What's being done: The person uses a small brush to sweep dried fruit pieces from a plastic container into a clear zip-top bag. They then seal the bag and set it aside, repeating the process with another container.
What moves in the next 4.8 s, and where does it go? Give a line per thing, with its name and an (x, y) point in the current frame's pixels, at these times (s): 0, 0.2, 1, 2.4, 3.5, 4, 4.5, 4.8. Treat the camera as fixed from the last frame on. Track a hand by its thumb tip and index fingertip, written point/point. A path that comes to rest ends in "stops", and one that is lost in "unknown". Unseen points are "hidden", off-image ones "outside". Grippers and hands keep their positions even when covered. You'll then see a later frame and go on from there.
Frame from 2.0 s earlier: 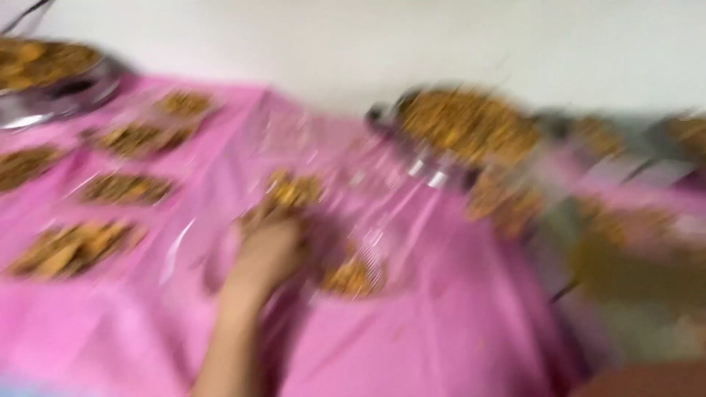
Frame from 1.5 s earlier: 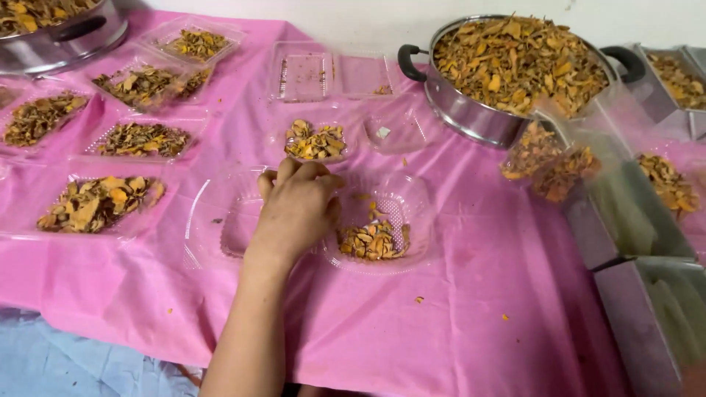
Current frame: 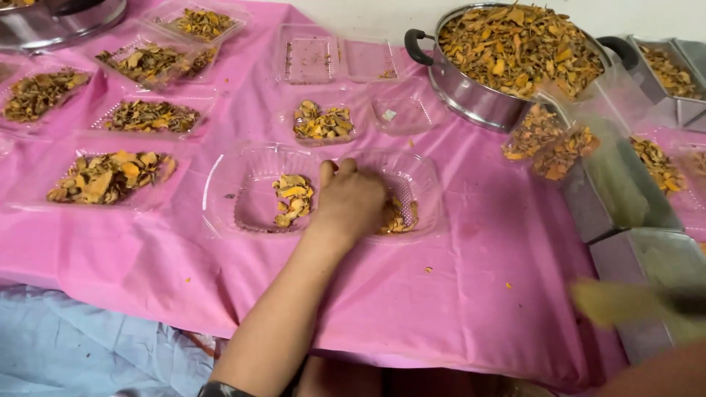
yellow-handled brush: hidden (523, 203) (454, 208) (439, 191) (460, 193) (439, 191) (445, 216) (456, 207)
left hand: (384, 211)/(377, 201) (382, 211)/(381, 209) (379, 170)/(385, 157) (386, 219)/(382, 209) (379, 167)/(377, 160) (282, 175)/(287, 181) (387, 222)/(374, 207) (394, 232)/(382, 213)

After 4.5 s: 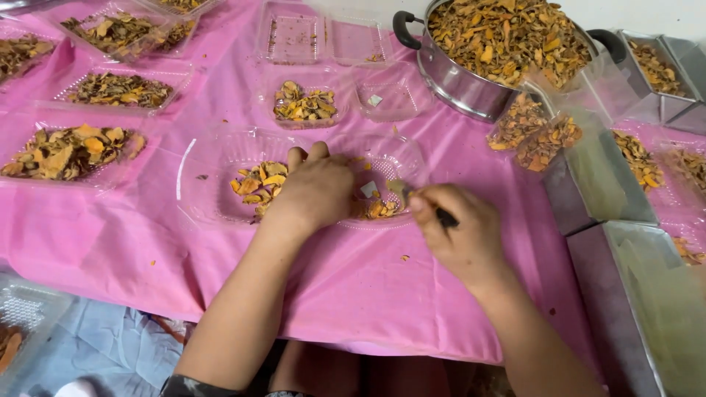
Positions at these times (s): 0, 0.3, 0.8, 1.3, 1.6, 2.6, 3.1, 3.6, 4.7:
yellow-handled brush: (419, 202) (430, 193) (437, 188) (420, 184) (421, 184) (407, 207) (417, 195) (426, 189) (434, 177)
left hand: (363, 208)/(351, 193) (370, 219)/(359, 200) (368, 176)/(365, 177) (368, 141)/(368, 136) (271, 154)/(261, 144) (331, 168)/(325, 148) (335, 167)/(326, 151) (366, 190)/(351, 184) (282, 139)/(278, 141)
right hand: (417, 195)/(416, 201) (435, 187)/(433, 195) (452, 184)/(444, 184) (455, 193)/(442, 192) (423, 185)/(421, 182) (413, 197)/(416, 203) (424, 187)/(420, 192) (441, 176)/(431, 180) (442, 178)/(433, 183)

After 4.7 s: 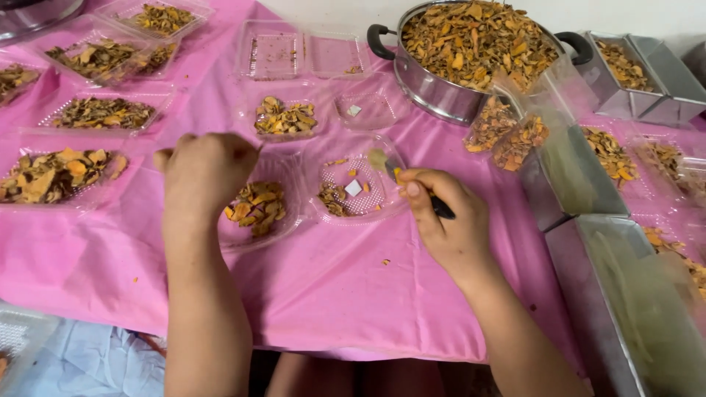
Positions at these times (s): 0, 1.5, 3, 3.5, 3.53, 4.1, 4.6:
yellow-handled brush: (404, 180) (400, 184) (396, 181) (374, 188) (380, 183) (406, 193) (408, 189)
left hand: (259, 151)/(256, 153) (334, 218)/(339, 194) (316, 136)/(318, 130) (315, 174)/(297, 160) (316, 175)/(299, 157) (323, 177)/(306, 156) (353, 197)/(346, 181)
right hand: (411, 180)/(404, 186) (410, 175)/(403, 181) (411, 177)/(397, 184) (384, 184)/(377, 187) (389, 179)/(383, 182) (415, 178)/(408, 190) (414, 177)/(411, 185)

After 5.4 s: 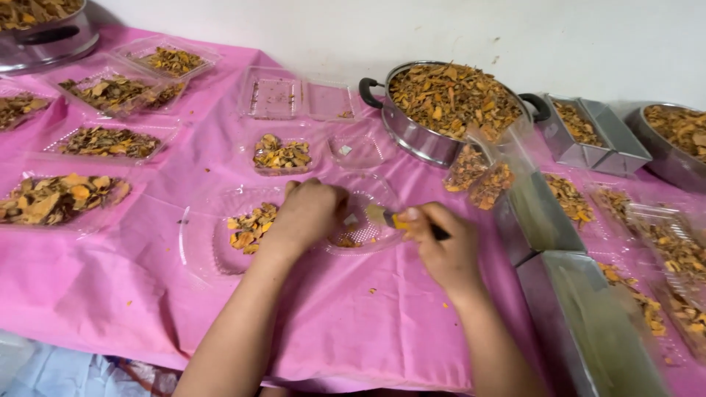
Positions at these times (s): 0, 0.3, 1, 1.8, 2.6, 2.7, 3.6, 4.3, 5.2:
yellow-handled brush: (402, 222) (404, 207) (390, 219) (387, 225) (395, 222) (395, 222) (414, 210) (374, 217) (384, 213)
left hand: (343, 218)/(340, 214) (342, 194)/(347, 189) (277, 201)/(277, 198) (325, 223)/(320, 213) (335, 240)/(345, 230) (335, 239)/(343, 230) (352, 180)/(356, 177) (292, 200)/(285, 194) (315, 208)/(304, 197)
right hand: (414, 207)/(405, 219) (441, 215)/(420, 221) (395, 215)/(391, 221) (421, 201)/(406, 219) (411, 198)/(398, 215) (411, 198)/(398, 215) (444, 209)/(424, 215) (372, 226)/(372, 222) (390, 218)/(385, 211)

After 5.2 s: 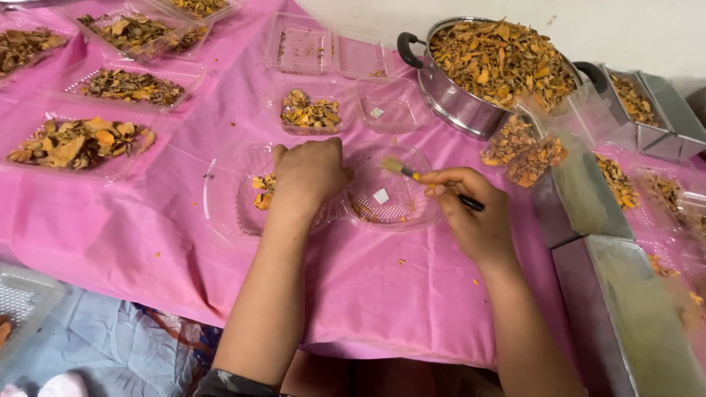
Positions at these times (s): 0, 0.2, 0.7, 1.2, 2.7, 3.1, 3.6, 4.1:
yellow-handled brush: (426, 181) (407, 207) (441, 206) (439, 195) (454, 208) (436, 198) (417, 192) (421, 191)
left hand: (347, 171)/(335, 159) (341, 169)/(337, 158) (341, 165)/(341, 156) (343, 167)/(343, 158) (343, 168)/(344, 162) (345, 172)/(344, 160) (347, 175)/(345, 160) (373, 204)/(368, 177)
right hand: (433, 187)/(427, 179) (426, 196)/(416, 192) (460, 194)/(466, 178) (450, 186)/(455, 180) (495, 177)/(487, 180) (484, 175)/(474, 180) (450, 177)/(433, 185) (440, 179)/(436, 185)

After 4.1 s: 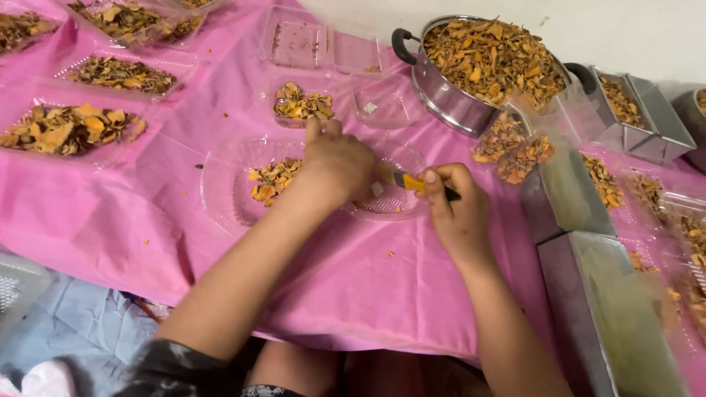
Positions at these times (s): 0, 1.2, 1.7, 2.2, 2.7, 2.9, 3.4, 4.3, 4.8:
yellow-handled brush: (411, 182) (444, 171) (437, 170) (440, 183) (424, 184) (422, 183) (427, 185) (424, 183) (421, 184)
pinch of dried fruit pieces: hidden (374, 152) (366, 121) (320, 132) hidden hidden hidden hidden hidden
left hand: (365, 195)/(360, 169) (376, 162)/(373, 158) (372, 134)/(371, 134) (323, 140)/(321, 143) (371, 202)/(370, 190) (389, 208)/(390, 203) (396, 206)/(393, 203) (367, 182)/(356, 181) (276, 156)/(273, 148)
right hand: (430, 170)/(426, 177) (484, 163)/(463, 171) (497, 178)/(472, 183) (465, 168)/(447, 179) (434, 172)/(429, 183) (434, 172)/(430, 184) (436, 169)/(430, 180) (433, 170)/(428, 179) (431, 172)/(428, 182)

